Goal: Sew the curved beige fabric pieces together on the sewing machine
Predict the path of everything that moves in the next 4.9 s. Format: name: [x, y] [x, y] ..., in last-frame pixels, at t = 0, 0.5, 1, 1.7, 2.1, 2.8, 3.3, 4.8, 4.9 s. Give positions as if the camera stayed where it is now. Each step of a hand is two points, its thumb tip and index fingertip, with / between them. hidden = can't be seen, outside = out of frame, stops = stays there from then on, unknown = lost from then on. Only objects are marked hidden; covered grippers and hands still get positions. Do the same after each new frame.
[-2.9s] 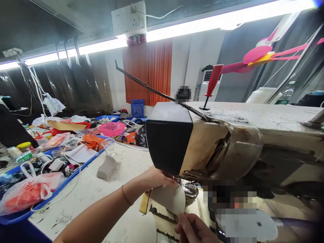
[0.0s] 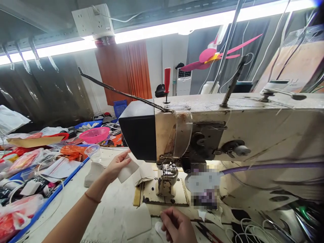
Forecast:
curved beige sewn fabric piece: [129, 169] [142, 173] stops
curved beige fabric piece: [138, 221] [138, 221] [140, 221] [174, 236] [172, 231] [172, 240] outside stops
left hand: [132, 159]/[135, 155] [127, 167]/[126, 165] [135, 216]/[137, 211] [172, 220]/[172, 222] [168, 212]/[169, 212] [171, 218]/[173, 215] [167, 234]/[173, 233] stops

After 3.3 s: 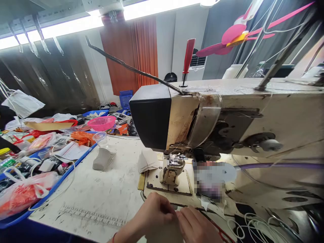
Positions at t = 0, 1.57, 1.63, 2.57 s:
left hand: [171, 218]/[176, 217] [173, 219]/[177, 218] [172, 219]/[176, 218] [172, 211]/[175, 209]
right hand: [185, 218]/[178, 220] [183, 214]/[178, 215] [183, 213]/[179, 216] [187, 217]/[182, 209]

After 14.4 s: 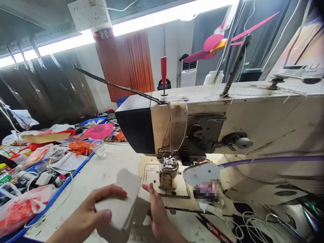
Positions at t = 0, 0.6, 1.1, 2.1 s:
stack of beige fabric pieces: [123, 205] [137, 209] [140, 211] [148, 222]
left hand: [112, 204]/[121, 191] [132, 205]/[126, 183] [144, 231]/[139, 187] [135, 221]/[145, 203]
right hand: [150, 184]/[139, 185] [140, 206]/[145, 182] [146, 204]/[155, 182] [213, 210]/[215, 212]

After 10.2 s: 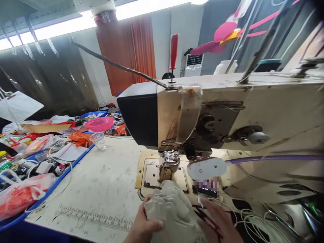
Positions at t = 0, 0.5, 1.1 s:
stack of beige fabric pieces: [171, 214] [162, 217] [164, 216]
left hand: [162, 226]/[160, 201] [148, 205]/[155, 213] [157, 220]/[157, 210]

